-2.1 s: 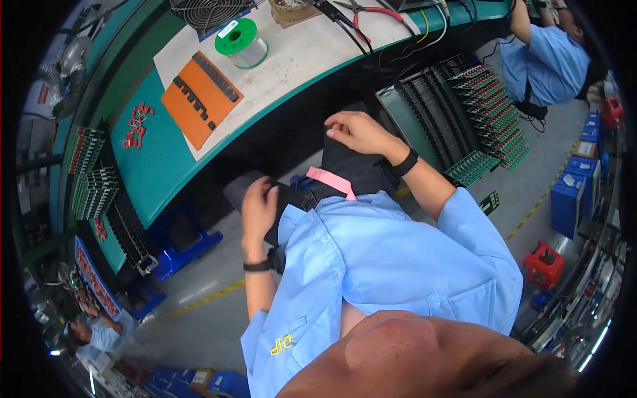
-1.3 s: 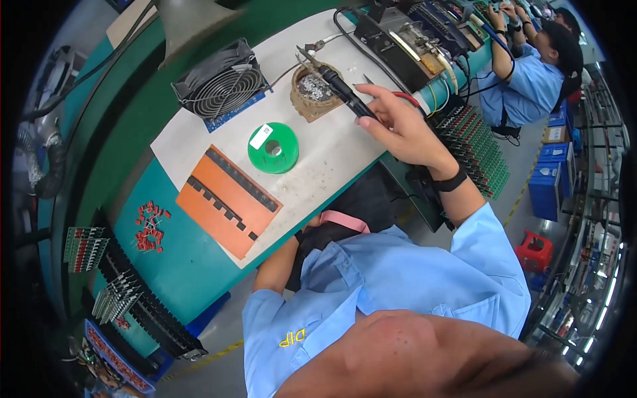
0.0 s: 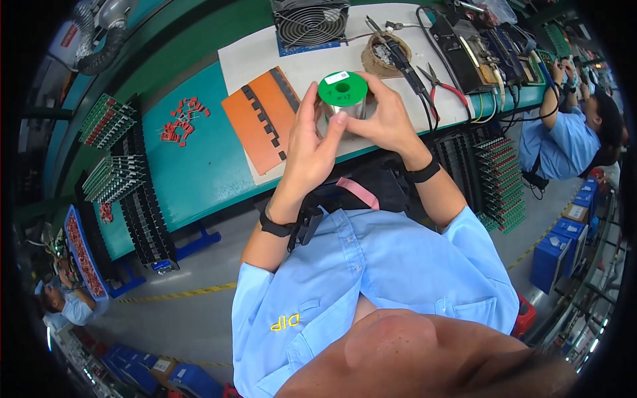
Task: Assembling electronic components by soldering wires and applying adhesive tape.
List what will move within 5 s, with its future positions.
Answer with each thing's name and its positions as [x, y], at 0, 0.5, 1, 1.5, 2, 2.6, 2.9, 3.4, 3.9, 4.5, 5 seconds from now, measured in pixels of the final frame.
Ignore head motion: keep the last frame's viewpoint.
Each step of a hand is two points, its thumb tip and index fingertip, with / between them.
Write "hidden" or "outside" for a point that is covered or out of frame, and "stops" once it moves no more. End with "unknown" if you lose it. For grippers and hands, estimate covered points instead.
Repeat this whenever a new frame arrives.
green spool of solder wire: [342, 97] [333, 121] [322, 127] [314, 130] [317, 124] [313, 128] [314, 134] [316, 131] [317, 134] [323, 120] [326, 127]
small green sticker: hidden hidden hidden [291, 136] hidden hidden hidden hidden hidden [313, 98] hidden
left hand: [339, 117]/[314, 86] [297, 115]/[314, 94] [288, 119]/[319, 98] [291, 141]/[310, 107] [313, 127]/[300, 102] [292, 147]/[293, 109] [302, 144]/[294, 105] [311, 134]/[307, 105] [298, 141]/[297, 104] [317, 130]/[297, 96] [301, 123]/[289, 99]
right hand: [335, 119]/[347, 77] [331, 121]/[338, 87] [340, 118]/[334, 98] [318, 167]/[325, 108] [326, 151]/[330, 108] [323, 173]/[325, 108] [324, 168]/[326, 113] [331, 161]/[333, 115] [320, 177]/[328, 107] [335, 151]/[340, 105] [342, 138]/[340, 108]

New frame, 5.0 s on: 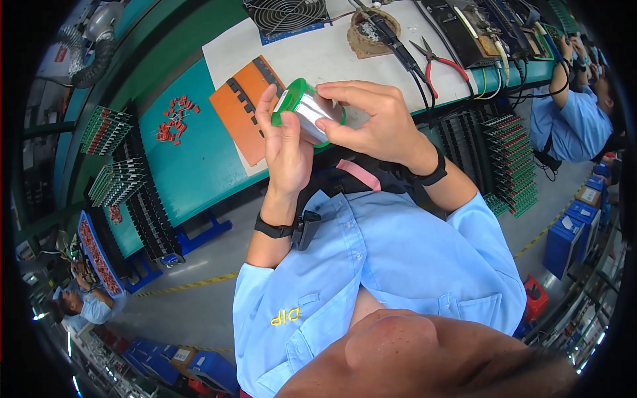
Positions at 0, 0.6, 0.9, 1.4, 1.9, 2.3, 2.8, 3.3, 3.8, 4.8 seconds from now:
green spool of solder wire: [308, 113] [309, 112] [310, 113] [312, 115] [313, 118] [317, 118] [318, 120] [313, 118] [319, 121] [328, 97]
left hand: [283, 112]/[273, 87] [300, 108]/[285, 85] [298, 110]/[282, 85] [302, 109]/[288, 87] [302, 112]/[289, 91] [309, 112]/[293, 90] [296, 116]/[282, 92] [285, 114]/[275, 91] [287, 117]/[278, 94] [328, 108]/[298, 71]
right hand: [328, 122]/[323, 92] [335, 111]/[330, 91] [337, 119]/[329, 94] [340, 116]/[331, 95] [342, 119]/[333, 99] [346, 118]/[338, 99] [338, 121]/[332, 104] [332, 125]/[327, 106] [350, 99]/[348, 95] [341, 111]/[340, 74]

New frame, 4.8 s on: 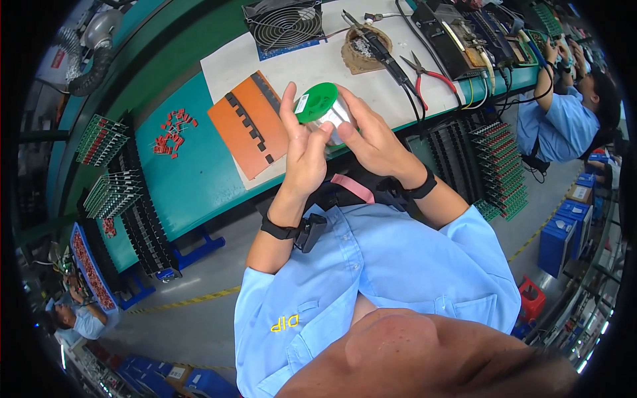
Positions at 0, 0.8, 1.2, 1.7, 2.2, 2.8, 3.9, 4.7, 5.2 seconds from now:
small green sticker: hidden hidden hidden hidden [348, 142] [343, 177] hidden hidden outside
left hand: [324, 124]/[295, 87] [314, 118]/[280, 85] [329, 143]/[297, 98] [328, 143]/[297, 97] [334, 140]/[305, 96] [302, 169]/[262, 141] outside outside outside
right hand: [337, 126]/[335, 90] [315, 140]/[332, 95] [337, 141]/[341, 106] [347, 132]/[346, 108] [357, 149]/[352, 120] [354, 176]/[349, 162] [412, 168]/[412, 164] [413, 167]/[412, 161] [410, 167]/[408, 161]

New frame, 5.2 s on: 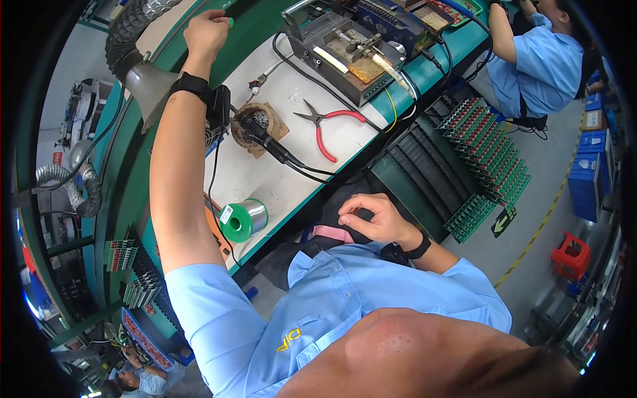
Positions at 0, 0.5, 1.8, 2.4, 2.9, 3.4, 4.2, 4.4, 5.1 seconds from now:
left hand: [227, 23]/[223, 14] [237, 30]/[232, 22] [341, 231]/[338, 208] [320, 234]/[318, 219] [309, 239]/[307, 224] [289, 282]/[274, 256] [265, 218]/[221, 194] [268, 217]/[234, 193] [261, 209]/[238, 189]
right hand: [345, 220]/[342, 214] [341, 224]/[340, 219] [342, 227]/[346, 225] [375, 158]/[379, 160] [379, 158]/[386, 159] [337, 224]/[339, 213] [316, 187]/[327, 183] [362, 217]/[369, 216] [405, 246]/[411, 232]

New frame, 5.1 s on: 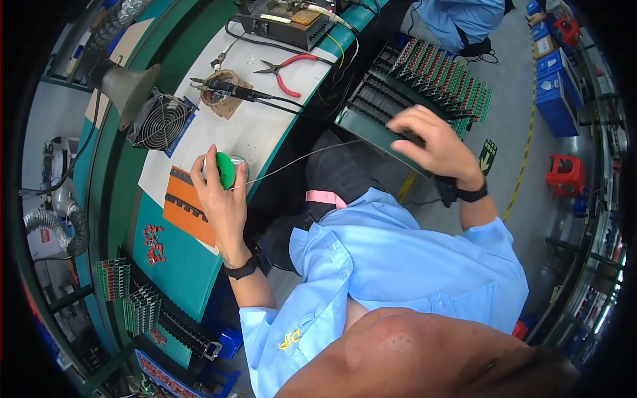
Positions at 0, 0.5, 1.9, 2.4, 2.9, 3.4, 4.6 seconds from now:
green spool of solder wire: [229, 171] [226, 168] [235, 176] [236, 178] [240, 184] [196, 73] [233, 12]
metal spool axle rod: hidden hidden outside [263, 25] [273, 49] stops
left hand: [242, 164]/[216, 147] [246, 162]/[218, 145] [251, 189]/[221, 151] [242, 200]/[231, 151] [244, 205]/[241, 165] [214, 90]/[188, 52] [243, 16]/[216, 4]
right hand: [391, 151]/[391, 134] [290, 189]/[295, 182] outside [273, 25]/[274, 18] [257, 140]/[260, 119] [258, 120]/[255, 120] outside/[266, 5]

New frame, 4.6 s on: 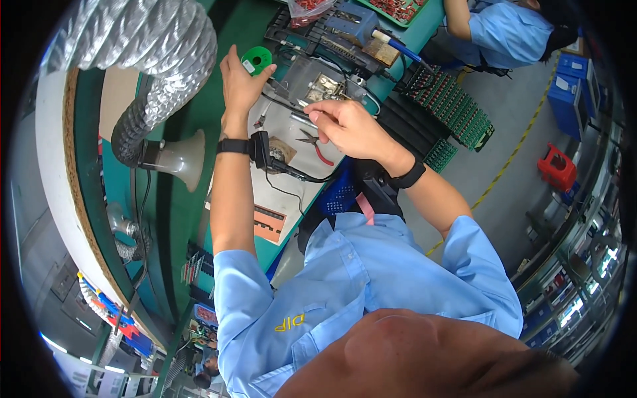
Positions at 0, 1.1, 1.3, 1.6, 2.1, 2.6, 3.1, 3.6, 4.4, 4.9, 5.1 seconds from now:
left hand: [267, 66]/[232, 49] [268, 53]/[272, 51] [265, 50]/[268, 49] [261, 45]/[265, 46] [270, 49]/[271, 49] [279, 52]/[280, 51] [282, 55]/[279, 57] [301, 64]/[294, 65] [302, 66]/[294, 67] [298, 63]/[291, 65] [303, 66]/[295, 68]
right hand: [312, 117]/[307, 115] [315, 96]/[319, 102] [339, 92]/[341, 88] [357, 99]/[357, 84] [354, 98]/[352, 79] stops

